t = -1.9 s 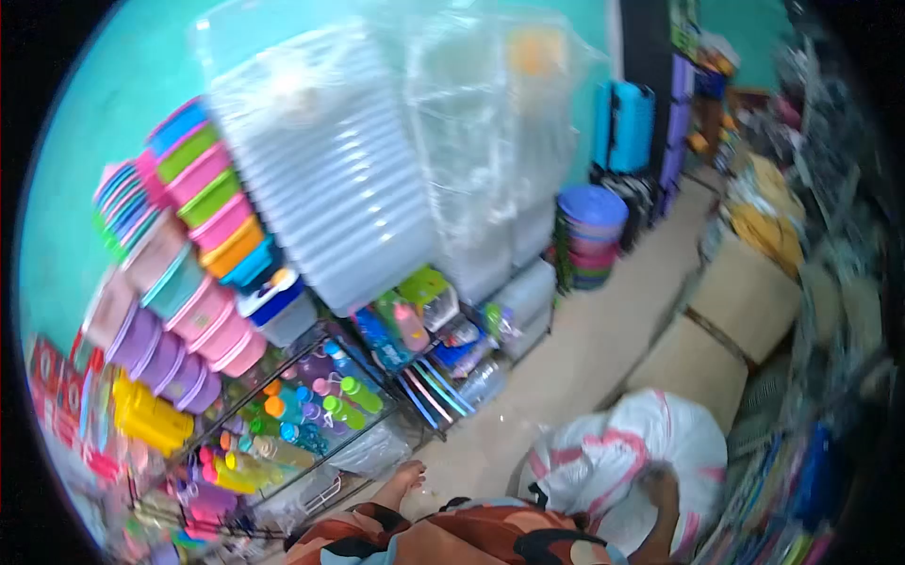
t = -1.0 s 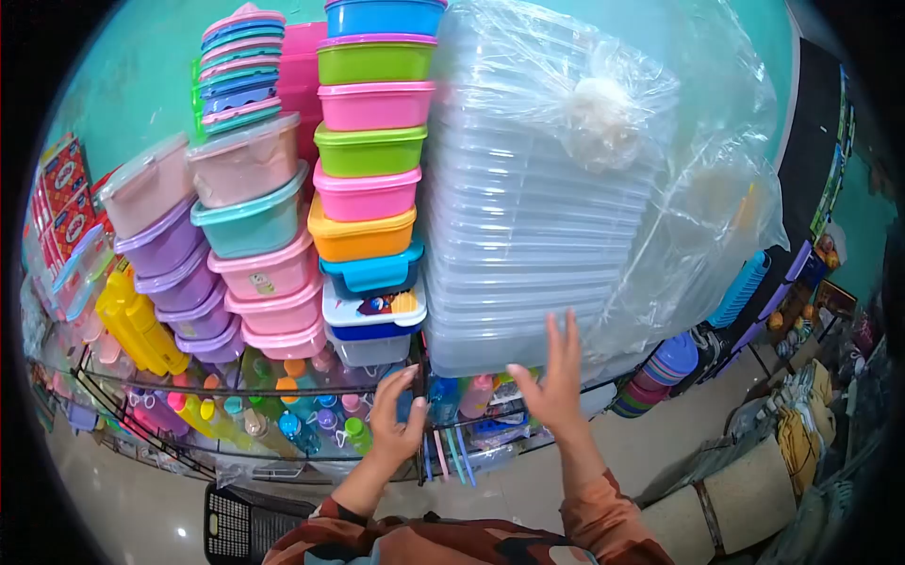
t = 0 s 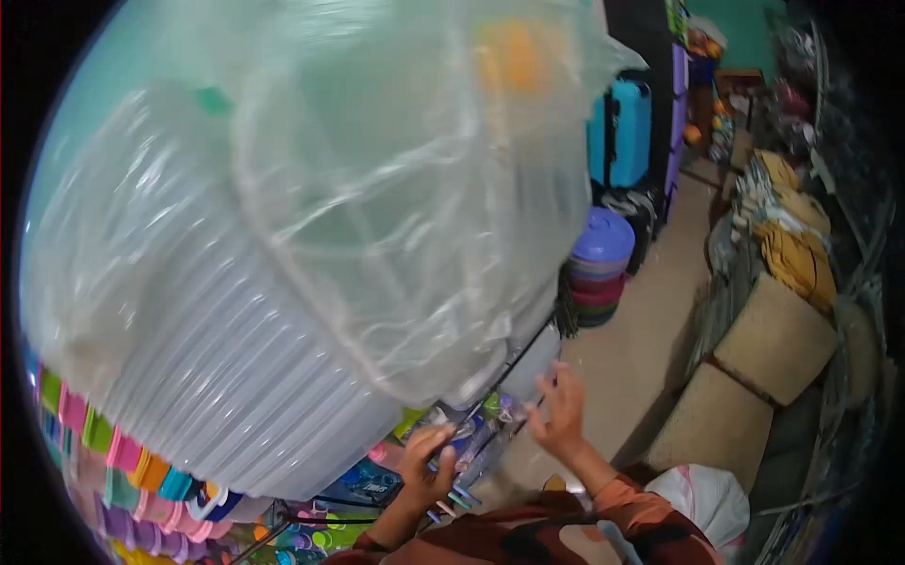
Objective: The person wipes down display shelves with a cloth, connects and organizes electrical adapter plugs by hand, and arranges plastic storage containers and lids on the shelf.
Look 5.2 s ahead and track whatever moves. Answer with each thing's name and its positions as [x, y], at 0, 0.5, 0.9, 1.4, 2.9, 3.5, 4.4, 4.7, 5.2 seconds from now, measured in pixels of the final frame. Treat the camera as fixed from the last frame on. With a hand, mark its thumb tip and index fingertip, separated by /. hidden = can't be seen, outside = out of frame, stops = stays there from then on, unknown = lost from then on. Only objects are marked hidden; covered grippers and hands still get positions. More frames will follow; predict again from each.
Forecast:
grey cleaning cloth: hidden hidden [687, 564] [723, 344] [608, 206] [629, 121] [612, 169] [617, 208] [642, 208]
left hand: [448, 447]/[440, 431] [594, 422]/[603, 396] [639, 390]/[651, 370] [638, 299]/[640, 283] [616, 74]/[627, 42] [592, 104]/[594, 70] [561, 112]/[548, 108] [587, 135]/[575, 112] [648, 213]/[635, 190]

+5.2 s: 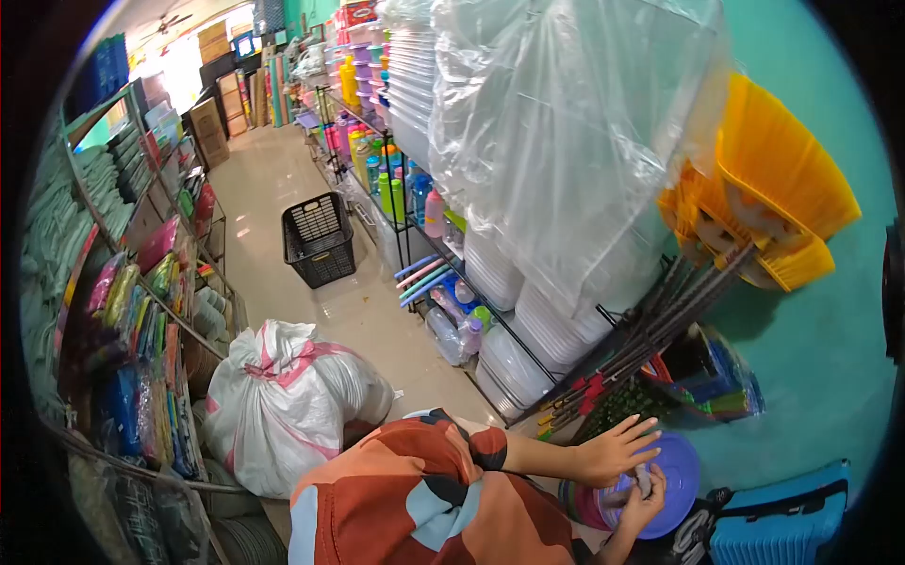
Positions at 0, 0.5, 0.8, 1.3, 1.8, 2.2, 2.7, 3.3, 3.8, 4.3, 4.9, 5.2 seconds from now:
grey cleaning cloth: [641, 482] [631, 523] [641, 546] outside outside [692, 553] [610, 468] [356, 324] [295, 277] [252, 235] [237, 182] [221, 171]
left hand: [622, 472]/[658, 447] [619, 505]/[641, 502] [636, 535]/[655, 533] [686, 561]/[694, 562] outside [663, 548]/[667, 542] [557, 484]/[560, 463] [366, 339]/[360, 333] [302, 277]/[298, 283] [258, 234]/[255, 238] [238, 182]/[237, 188] [221, 173]/[219, 180]
right hand: [635, 485]/[644, 476] [625, 534]/[639, 526] [633, 555]/[653, 546] outside outside [699, 554]/[703, 541] [626, 473]/[618, 456] [356, 311]/[337, 303] [312, 199]/[310, 194] [273, 197]/[269, 197] [244, 181]/[244, 181] [223, 170]/[226, 169]

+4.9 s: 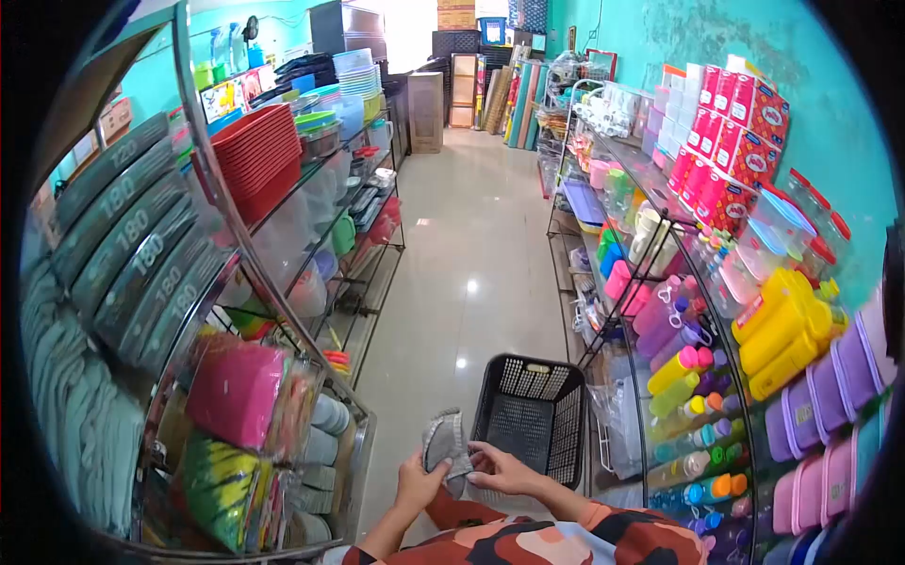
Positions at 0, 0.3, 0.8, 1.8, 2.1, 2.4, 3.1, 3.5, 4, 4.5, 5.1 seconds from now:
grey cleaning cloth: [447, 446] [410, 337] [448, 254] [647, 174] [608, 133] [641, 149] [597, 135] [618, 140] [655, 172] [631, 161] [630, 164]
left hand: [449, 460]/[442, 454] [409, 350]/[401, 356] [447, 261]/[445, 272] [516, 184]/[520, 186] [542, 169]/[548, 171] [539, 173]/[543, 177] [573, 150]/[579, 152] [577, 150]/[584, 151] [579, 150]/[587, 151] [586, 158]/[594, 159] [580, 161]/[588, 162]
right hand: [468, 478]/[465, 448] [415, 359]/[426, 333] [445, 270]/[450, 250] [645, 172]/[646, 175] [619, 136]/[617, 133] [637, 152]/[642, 151] [606, 135]/[601, 132] [621, 145]/[621, 143] [651, 177]/[655, 175] [632, 167]/[633, 168] [631, 170]/[633, 171]

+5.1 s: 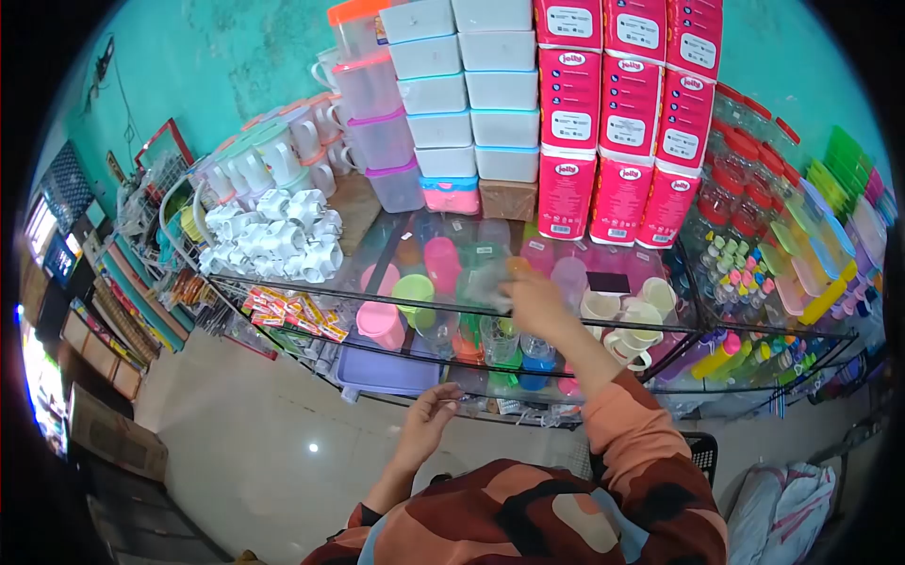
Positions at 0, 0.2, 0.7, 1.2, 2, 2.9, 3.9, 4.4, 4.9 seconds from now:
grey cleaning cloth: [491, 285] [499, 245] [430, 246] [382, 244] [377, 236] [445, 240] [579, 283] [640, 282] [352, 248]
left hand: [450, 406]/[452, 385] [439, 419]/[439, 398] [398, 453]/[393, 436] [337, 411]/[334, 397] [307, 365]/[311, 350] [378, 329]/[378, 298] [397, 319]/[387, 293] [395, 323]/[385, 292] [351, 329]/[339, 297]
right hand: [522, 298]/[520, 293] [515, 262]/[513, 255] [453, 257]/[448, 251] [407, 252]/[397, 246] [394, 252]/[390, 243] [466, 264]/[454, 243] [591, 300]/[590, 289] [622, 300]/[628, 295] [374, 261]/[363, 233]

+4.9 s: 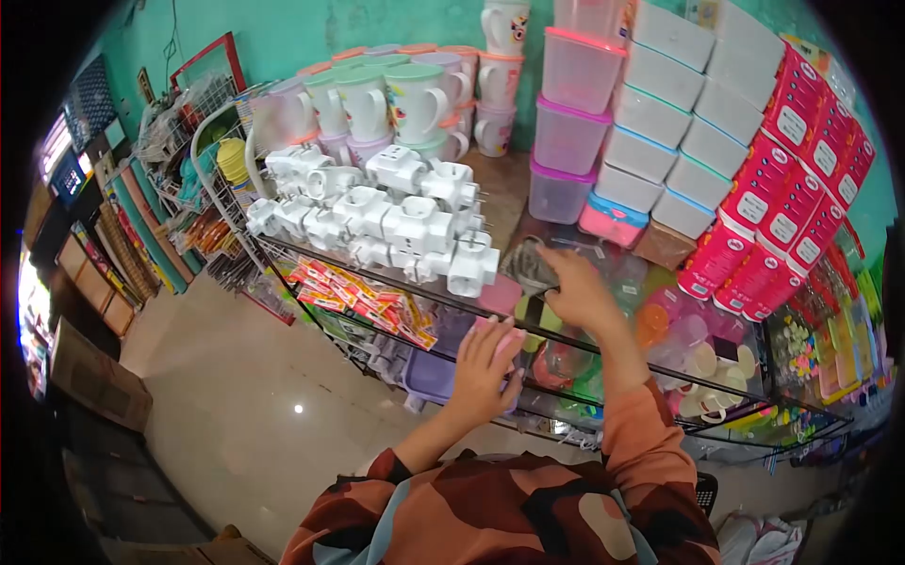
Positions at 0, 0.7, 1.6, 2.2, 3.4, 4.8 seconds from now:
grey cleaning cloth: [529, 266] hidden hidden hidden [567, 284] [567, 284]
white plug adapter: [474, 266] [486, 270] [497, 267] [737, 331] [760, 327] [757, 331]
white plug adapter: [417, 227] hidden [419, 218] [614, 278] [726, 323] [723, 316]
left hand: [517, 370]/[520, 332] [440, 226]/[412, 195] [434, 222]/[415, 188] [624, 285]/[627, 249] [727, 348]/[726, 306] [711, 359]/[717, 314]
right hand: [552, 288]/[543, 250] [482, 262]/[487, 231] [510, 266]/[516, 233] [740, 336]/[750, 343] [756, 342]/[767, 335] [724, 316]/[737, 307]

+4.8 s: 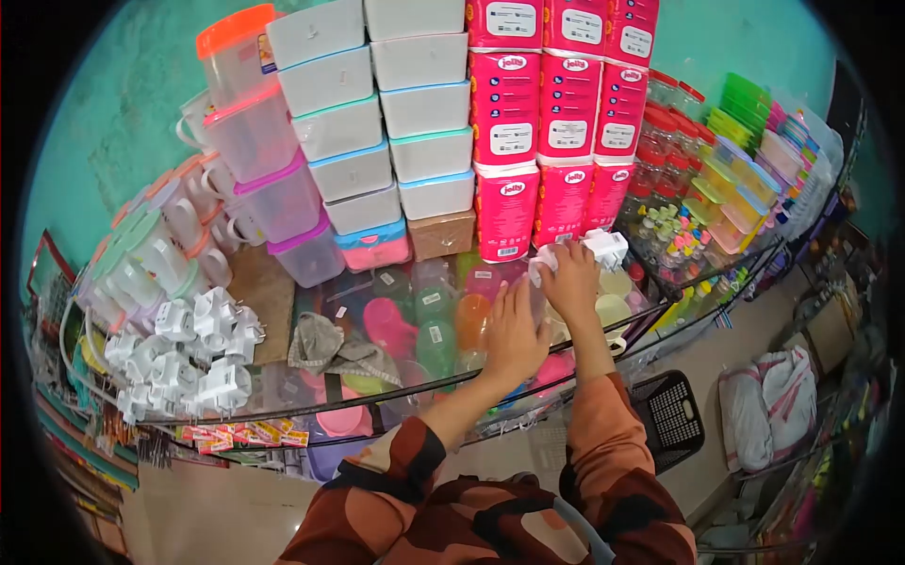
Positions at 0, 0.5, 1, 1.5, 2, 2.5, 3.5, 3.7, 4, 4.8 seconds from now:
white plug adapter: [549, 263] [552, 296] [547, 271] [553, 260] stops
white plug adapter: [215, 314] [215, 314] [215, 314] [215, 314] [215, 314] [210, 323] [630, 296] [624, 287] [624, 285] [634, 288]
white plug adapter: [225, 387] [225, 387] [225, 387] [225, 387] [225, 387] [226, 383] [230, 384] [299, 356] [498, 317] [585, 303]
left hand: [547, 323]/[525, 276] [532, 320]/[509, 279] [541, 324]/[533, 293] [542, 326]/[535, 303] [427, 394]/[429, 370] [224, 398]/[188, 381] [244, 385]/[204, 386] [324, 376]/[265, 354] [517, 342]/[477, 299] [591, 337]/[568, 297]
right hand: [545, 265]/[557, 247] [579, 281]/[574, 270] [558, 274]/[554, 260] [566, 264]/[562, 247] [469, 288]/[468, 267] [213, 344]/[193, 297] [615, 307]/[644, 287] [615, 299]/[641, 277] [615, 298]/[643, 275] [611, 320]/[614, 300]

